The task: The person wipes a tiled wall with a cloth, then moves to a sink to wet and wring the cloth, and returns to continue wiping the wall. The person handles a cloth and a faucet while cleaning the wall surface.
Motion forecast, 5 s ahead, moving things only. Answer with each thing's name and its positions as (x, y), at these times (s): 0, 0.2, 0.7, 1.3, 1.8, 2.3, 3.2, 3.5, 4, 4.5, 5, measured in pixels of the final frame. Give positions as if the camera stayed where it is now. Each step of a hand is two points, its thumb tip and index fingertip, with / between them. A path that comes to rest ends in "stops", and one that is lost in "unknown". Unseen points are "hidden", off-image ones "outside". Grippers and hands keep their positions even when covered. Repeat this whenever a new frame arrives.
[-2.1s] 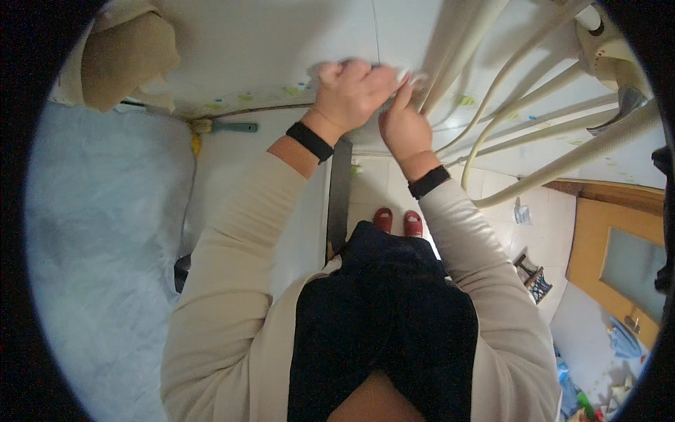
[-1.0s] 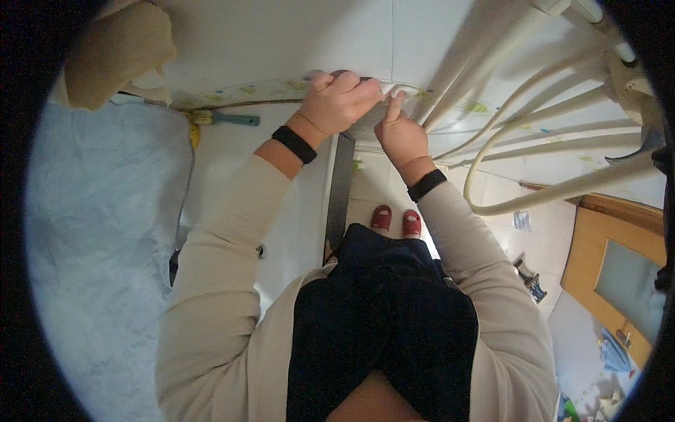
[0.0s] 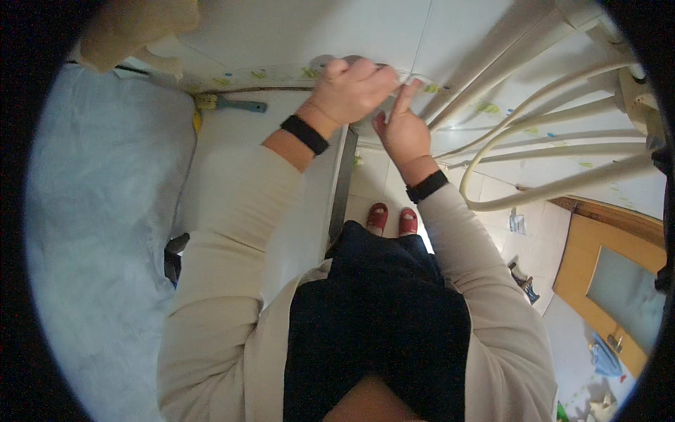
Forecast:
small white wiping cloth: (402, 82) (397, 83) (403, 81) (412, 113) (382, 128) (392, 165) (561, 157) (548, 138) (563, 140) (622, 196) (567, 3)
left hand: (378, 91)/(378, 91) (378, 92)/(379, 93) (373, 89)/(376, 84) (395, 114)/(397, 114) (373, 149)/(375, 136) (353, 175)/(352, 153) (412, 173)/(417, 156) (411, 182)/(411, 169) (365, 188)/(361, 176) (358, 172)/(357, 160) (343, 150)/(357, 125)
right hand: (378, 121)/(414, 81) (390, 123)/(417, 82) (371, 119)/(406, 81) (391, 145)/(410, 113) (380, 140)/(382, 134) (407, 175)/(405, 160) (563, 170)/(568, 166) (551, 147)/(555, 144) (568, 145)/(572, 145) (616, 205)/(630, 207) unknown

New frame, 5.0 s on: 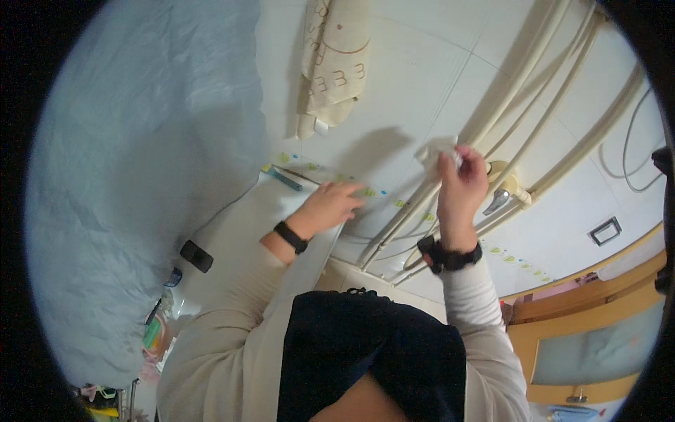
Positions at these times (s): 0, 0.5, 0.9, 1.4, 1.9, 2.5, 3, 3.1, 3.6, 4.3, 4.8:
small white wiping cloth: (443, 153) (459, 61) (456, 53) (414, 20) (462, 53) (454, 49) (454, 54) (460, 30) (459, 41) (380, 76) (397, 77)
beige patterned towel: (335, 63) (329, 64) (261, 37) (269, 28) (269, 26) (281, 30) (272, 50) (271, 52) stops
left hand: (350, 220)/(361, 208) (327, 62)/(340, 37) (301, 37)/(288, 10) (287, 37)/(288, 13) (290, 36)/(287, 13) (321, 26)/(289, 12) (336, 39)/(304, 17) stops
right hand: (453, 162)/(464, 156) (454, 71)/(459, 60) (450, 65)/(458, 56) (401, 34)/(400, 21) (450, 67)/(449, 46) (446, 72)/(437, 49) (445, 74)/(438, 55) (449, 51)/(442, 35) (445, 64)/(441, 46) (385, 95)/(381, 83) (404, 97)/(403, 87)

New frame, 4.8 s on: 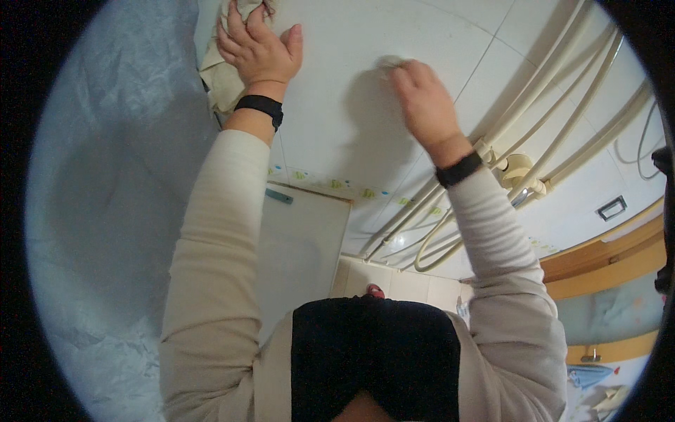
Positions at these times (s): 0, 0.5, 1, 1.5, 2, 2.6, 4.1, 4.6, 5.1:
small white wiping cloth: (391, 64) (407, 79) outside outside outside (415, 32) (353, 21) (417, 111) (398, 160)
beige patterned towel: (226, 63) (226, 60) (230, 52) (230, 56) (229, 58) (227, 62) (238, 41) (237, 40) (310, 31)
left hand: (301, 25)/(261, 6) (300, 26)/(260, 7) (299, 27)/(261, 8) (299, 27)/(261, 10) (299, 27)/(261, 9) (301, 27)/(264, 8) (297, 28)/(266, 10) (297, 28)/(262, 8) (326, 114)/(313, 69)
right hand: (402, 88)/(400, 76) (416, 99)/(411, 86) (390, 17)/(384, 6) (425, 18)/(421, 7) (399, 20)/(393, 10) (417, 50)/(412, 37) (347, 43)/(345, 37) (438, 96)/(430, 94) (400, 159)/(406, 141)

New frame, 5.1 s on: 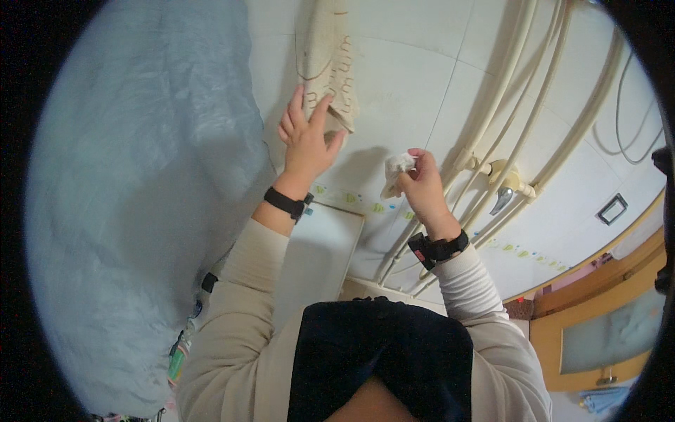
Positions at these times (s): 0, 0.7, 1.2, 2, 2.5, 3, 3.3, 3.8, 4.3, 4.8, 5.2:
small white wiping cloth: (398, 172) (399, 176) (400, 142) (418, 82) (451, 97) (466, 63) (446, 162) (458, 82) (421, 199) (443, 140) (443, 126)
left hand: (339, 132)/(329, 97) (385, 179)/(377, 156) (386, 131)/(388, 127) (416, 89)/(423, 77) (445, 104)/(451, 98) (463, 78)/(465, 73) (437, 172)/(442, 168) (444, 95)/(454, 93) (415, 198)/(419, 196) (433, 153)/(440, 153) (429, 132)/(436, 130)
right hand: (399, 170)/(405, 156) (407, 179)/(412, 176) (498, 187)/(502, 177) (537, 287)/(538, 282) (505, 218)/(507, 214) (511, 244)/(513, 240) (505, 257)/(507, 253) (511, 270)/(512, 267) (511, 277)/(512, 275) (499, 276)/(500, 273) (500, 279)/(501, 277)

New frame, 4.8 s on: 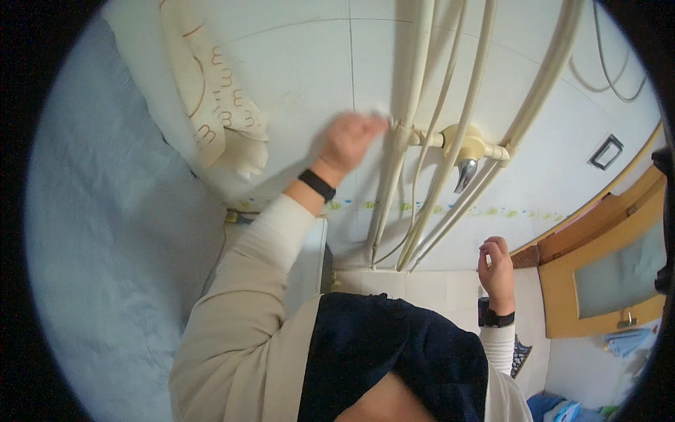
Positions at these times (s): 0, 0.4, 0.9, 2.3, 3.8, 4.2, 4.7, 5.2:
small white wiping cloth: (380, 116) (372, 101) (357, 198) (382, 173) (334, 178) (330, 129) (323, 134) (272, 58)
left hand: (372, 134)/(379, 133) (358, 113)/(365, 108) (355, 202)/(359, 199) (375, 185)/(376, 183) (325, 188)/(330, 185) (312, 142)/(322, 134) (313, 150)/(317, 147) (274, 80)/(280, 71)
right hand: (484, 252)/(485, 249) (486, 254)/(487, 252) (482, 253)/(482, 250) (476, 247)/(477, 244) (449, 239)/(447, 234) (449, 241)/(448, 236) (443, 241)/(441, 237) (448, 243)/(447, 240)

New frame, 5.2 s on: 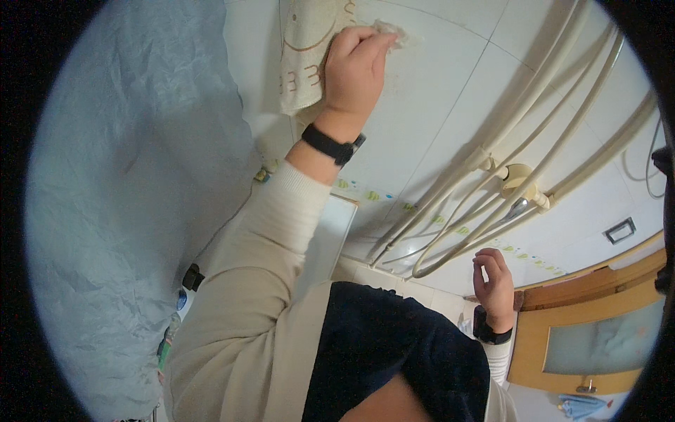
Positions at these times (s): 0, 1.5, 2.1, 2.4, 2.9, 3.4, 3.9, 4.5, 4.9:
small white wiping cloth: (390, 35) (381, 180) (428, 106) (455, 92) (456, 88) (361, 70) (339, 70) (388, 66) (360, 52)
beige patterned towel: (308, 58) (308, 58) (303, 53) (252, 49) (246, 60) (247, 51) (248, 45) (248, 46) (250, 38)
left hand: (383, 56)/(394, 51) (371, 175)/(373, 170) (328, 76)/(352, 52) (280, 51)/(286, 26) (289, 46)/(289, 20) (290, 45)/(286, 19) (284, 48)/(286, 20) (293, 47)/(295, 22) (293, 47)/(295, 22)
right hand: (478, 265)/(479, 261) (376, 188)/(388, 180) (435, 108)/(437, 100) (467, 102)/(460, 80) (450, 112)/(450, 86) (369, 97)/(360, 77) (351, 95)/(349, 85) (399, 88)/(392, 71) (360, 77)/(353, 61)

